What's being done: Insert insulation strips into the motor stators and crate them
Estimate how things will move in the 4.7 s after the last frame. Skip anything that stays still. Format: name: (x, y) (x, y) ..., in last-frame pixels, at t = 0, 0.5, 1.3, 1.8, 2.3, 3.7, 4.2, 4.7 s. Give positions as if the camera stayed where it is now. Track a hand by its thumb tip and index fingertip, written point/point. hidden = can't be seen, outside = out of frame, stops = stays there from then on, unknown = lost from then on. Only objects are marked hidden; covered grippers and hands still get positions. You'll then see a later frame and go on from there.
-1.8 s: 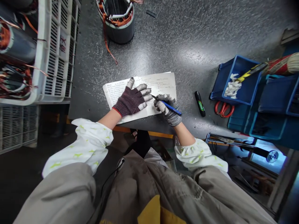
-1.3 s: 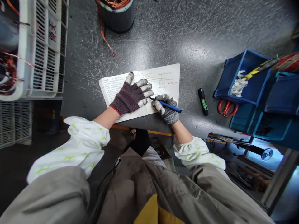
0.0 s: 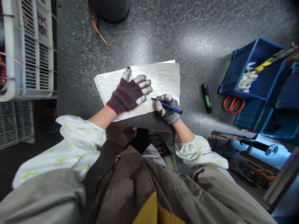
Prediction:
left hand: (142, 99)/(152, 89) (142, 98)/(152, 89) (143, 100)/(153, 89) (143, 102)/(154, 89) (143, 101)/(155, 88) (144, 90)/(143, 81) (144, 94)/(145, 82) (144, 92)/(144, 81)

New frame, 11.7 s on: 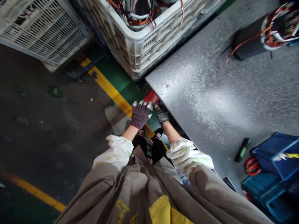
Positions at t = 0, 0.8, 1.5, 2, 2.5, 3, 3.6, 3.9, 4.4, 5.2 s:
black marker with green label: (242, 150) (242, 150) (220, 148) (247, 125) (228, 112) (223, 108) (224, 111) (225, 112) (221, 112) (221, 116)
small cardboard square: hidden (212, 122) (245, 122) (233, 116) (279, 113) stops
left hand: (149, 113)/(149, 105) (192, 114)/(186, 107) (206, 155)/(197, 146) (194, 117)/(197, 112) (198, 119)/(205, 114) (199, 119)/(205, 114) (200, 119)/(210, 114) (198, 119)/(210, 114) (198, 120)/(212, 114) (199, 119)/(207, 114)

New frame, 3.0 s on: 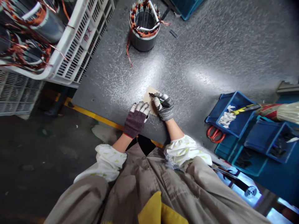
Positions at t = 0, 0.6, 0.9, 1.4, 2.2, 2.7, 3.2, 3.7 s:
black marker with green label: (160, 99) (161, 100) (164, 100) (163, 102) (161, 106) (161, 109) (164, 107) hidden
right hand: (154, 97)/(154, 96) (156, 98)/(156, 97) (159, 97)/(159, 96) (159, 96)/(159, 97) (156, 105)/(155, 102) (157, 107)/(157, 104) (159, 105)/(158, 103) unknown

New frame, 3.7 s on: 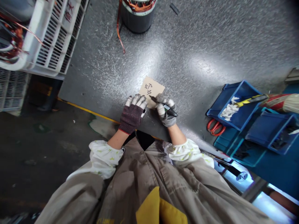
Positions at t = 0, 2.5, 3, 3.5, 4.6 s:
black marker with green label: hidden hidden hidden (163, 108) (157, 104)

